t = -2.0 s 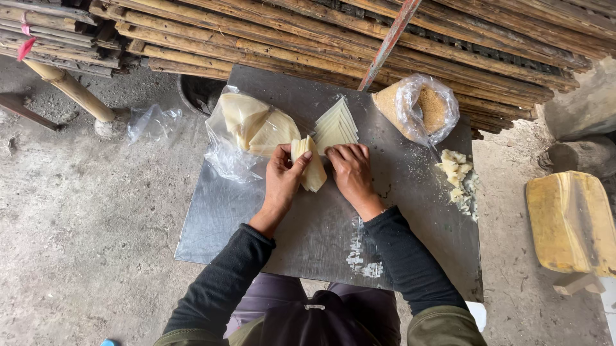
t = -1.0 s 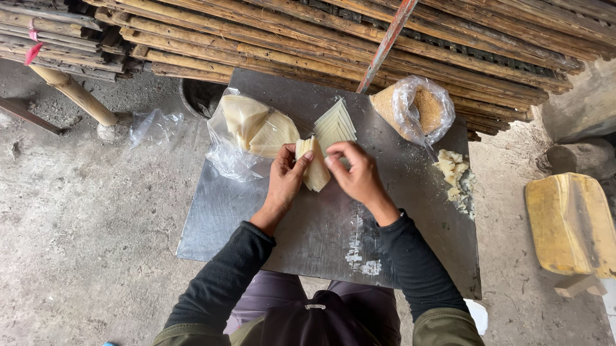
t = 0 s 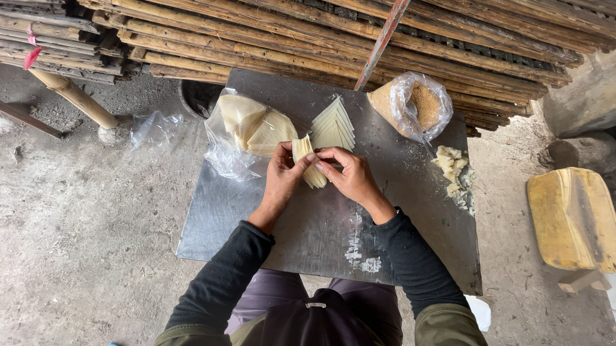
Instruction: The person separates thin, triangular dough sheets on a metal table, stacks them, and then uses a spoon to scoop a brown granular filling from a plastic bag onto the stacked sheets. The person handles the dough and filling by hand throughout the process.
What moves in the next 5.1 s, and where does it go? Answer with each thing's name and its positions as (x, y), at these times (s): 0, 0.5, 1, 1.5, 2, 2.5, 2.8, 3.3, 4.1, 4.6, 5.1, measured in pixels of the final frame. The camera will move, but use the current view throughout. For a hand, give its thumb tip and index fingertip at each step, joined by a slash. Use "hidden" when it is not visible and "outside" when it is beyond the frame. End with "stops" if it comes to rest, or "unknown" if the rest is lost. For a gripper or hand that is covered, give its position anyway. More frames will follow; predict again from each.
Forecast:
left hand: (311, 156)/(302, 149) (313, 160)/(301, 149) (314, 161)/(303, 151) (317, 163)/(305, 150) (314, 161)/(305, 149) (310, 159)/(300, 150) (304, 158)/(289, 142) (307, 160)/(290, 143) (302, 156)/(309, 151) stops
right hand: (318, 164)/(317, 154) (325, 159)/(321, 156) (323, 159)/(321, 159) (323, 157)/(324, 161) (320, 167)/(322, 161) (325, 159)/(322, 160) (326, 155)/(324, 156) (322, 163)/(321, 151) (328, 152)/(326, 146) (319, 158)/(319, 149) (322, 157)/(319, 153)

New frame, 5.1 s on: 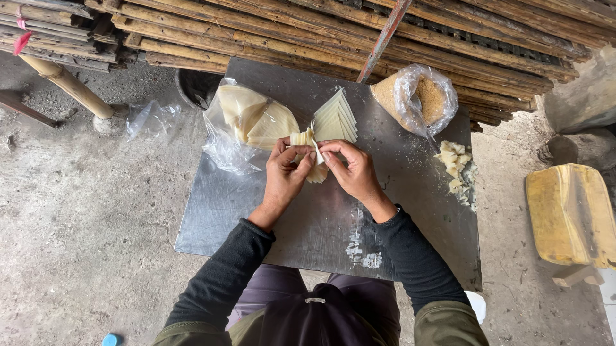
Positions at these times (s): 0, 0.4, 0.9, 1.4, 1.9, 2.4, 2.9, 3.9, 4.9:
thick stack of triangular dough sheets: (308, 154) (309, 155) (311, 155) (312, 154) (320, 157) (325, 158) (324, 158) (318, 167) (318, 197)
left hand: (311, 156)/(311, 150) (314, 161)/(312, 153) (314, 157)/(313, 151) (314, 158)/(313, 151) (319, 163)/(318, 156) (321, 167)/(320, 158) (320, 164)/(320, 157) (313, 148)/(313, 160) (317, 155)/(331, 165)
right hand: (325, 152)/(322, 148) (325, 158)/(326, 152) (324, 154)/(326, 148) (325, 150)/(327, 148) (342, 136)/(338, 121) (337, 139)/(335, 131) (339, 135)/(342, 135) (326, 158)/(327, 154) (343, 128)/(343, 126)

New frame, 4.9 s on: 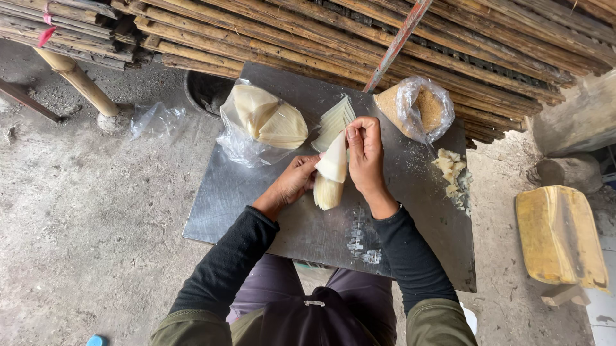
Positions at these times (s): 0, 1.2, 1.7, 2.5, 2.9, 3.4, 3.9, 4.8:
thick stack of triangular dough sheets: (327, 187) (328, 201) (275, 196) stops
thin triangular dough sheet: (334, 159) (317, 215) (333, 229) (341, 226) (360, 204) (382, 189) (327, 161) (333, 154)
thin triangular dough sheet: hidden hidden hidden hidden (333, 222) (321, 231) (317, 229) (315, 224)
left hand: (323, 154)/(335, 165) (332, 181)/(331, 191) (302, 192)/(296, 191) (332, 248)/(338, 220) (329, 234)/(333, 227) (315, 231)/(316, 227) (312, 228)/(308, 222) (310, 229)/(305, 225)
right hand: (351, 127)/(351, 125) (340, 222)/(338, 222) (364, 221)/(366, 217) (365, 201)/(368, 196) (386, 189)/(390, 184) (390, 171)/(390, 165) (337, 150)/(340, 136) (360, 144)/(361, 132)

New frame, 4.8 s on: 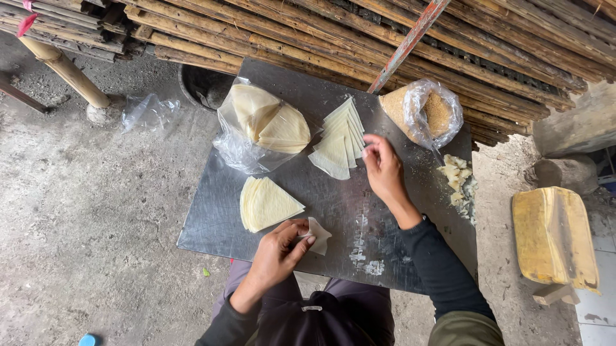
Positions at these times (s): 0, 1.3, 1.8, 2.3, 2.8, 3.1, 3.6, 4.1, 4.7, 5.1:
thin triangular dough sheet: (331, 159) (331, 159) (331, 159) (331, 159) (331, 159) (331, 159) (348, 156) (369, 153) (345, 149) (343, 148)
thin triangular dough sheet: (317, 235) (277, 115) (281, 117) (304, 154) (311, 172) (310, 177) stops
left hand: (311, 241)/(307, 235) (282, 114)/(282, 118) (285, 117)/(285, 121) (314, 139)/(303, 142) (317, 161)/(323, 155) stops
right hand: (364, 150)/(366, 137) (357, 169)/(355, 165) (365, 171)/(358, 164) (367, 168)/(362, 162) (356, 174)/(355, 165) (340, 181)/(341, 173) (360, 162)/(360, 162) (394, 150)/(388, 151) (359, 151)/(356, 144) (344, 166)/(341, 158)

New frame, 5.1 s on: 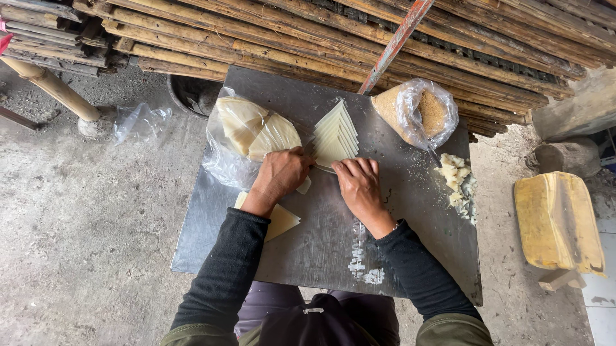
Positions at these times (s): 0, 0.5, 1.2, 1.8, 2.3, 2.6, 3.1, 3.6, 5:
thin triangular dough sheet: (304, 185) (305, 184) (319, 171) (330, 175) (327, 179) (345, 163) (327, 156) (326, 158) (326, 166)
left hand: (307, 165)/(311, 161) (307, 165)/(311, 161) (318, 168)/(328, 154) (321, 178)/(328, 153) (320, 177)/(329, 157) (321, 162)/(328, 144) (311, 161)/(311, 157) (310, 164)/(311, 156) (311, 167)/(310, 155)
right hand: (337, 170)/(333, 162) (335, 172)/(332, 165) (345, 167)/(326, 172) (349, 169)/(352, 155) (338, 176)/(333, 163) (362, 160)/(360, 151) (335, 164)/(332, 155) (331, 169)/(326, 163) (334, 174)/(333, 164)

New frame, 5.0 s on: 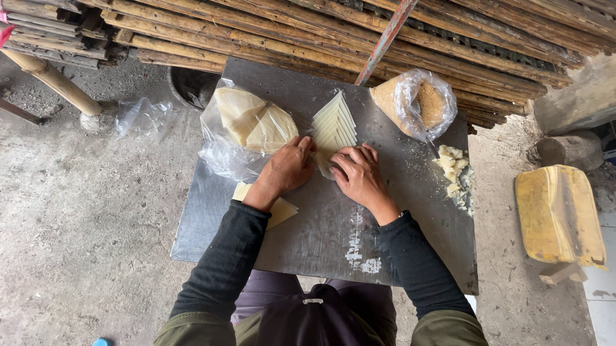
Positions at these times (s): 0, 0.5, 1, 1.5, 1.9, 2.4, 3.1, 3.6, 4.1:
thick stack of triangular dough sheets: (275, 210) (275, 210) (275, 210) (275, 210) (275, 210) (275, 210) (275, 210) (260, 207) (302, 222)
left hand: (311, 160)/(310, 148) (310, 159)/(312, 151) (303, 159)/(303, 158) (305, 162)/(303, 156) (307, 164)/(309, 161) (306, 163)/(307, 161) (220, 188)/(212, 178) (256, 211)/(241, 200) (298, 221)/(297, 206)
right hand: (333, 168)/(333, 158) (334, 165)/(333, 157) (332, 164)/(333, 156) (332, 164)/(333, 156) (332, 164)/(333, 154) (356, 145)/(354, 141) (286, 217)/(284, 202) (279, 225)/(277, 209) (310, 229)/(315, 209)

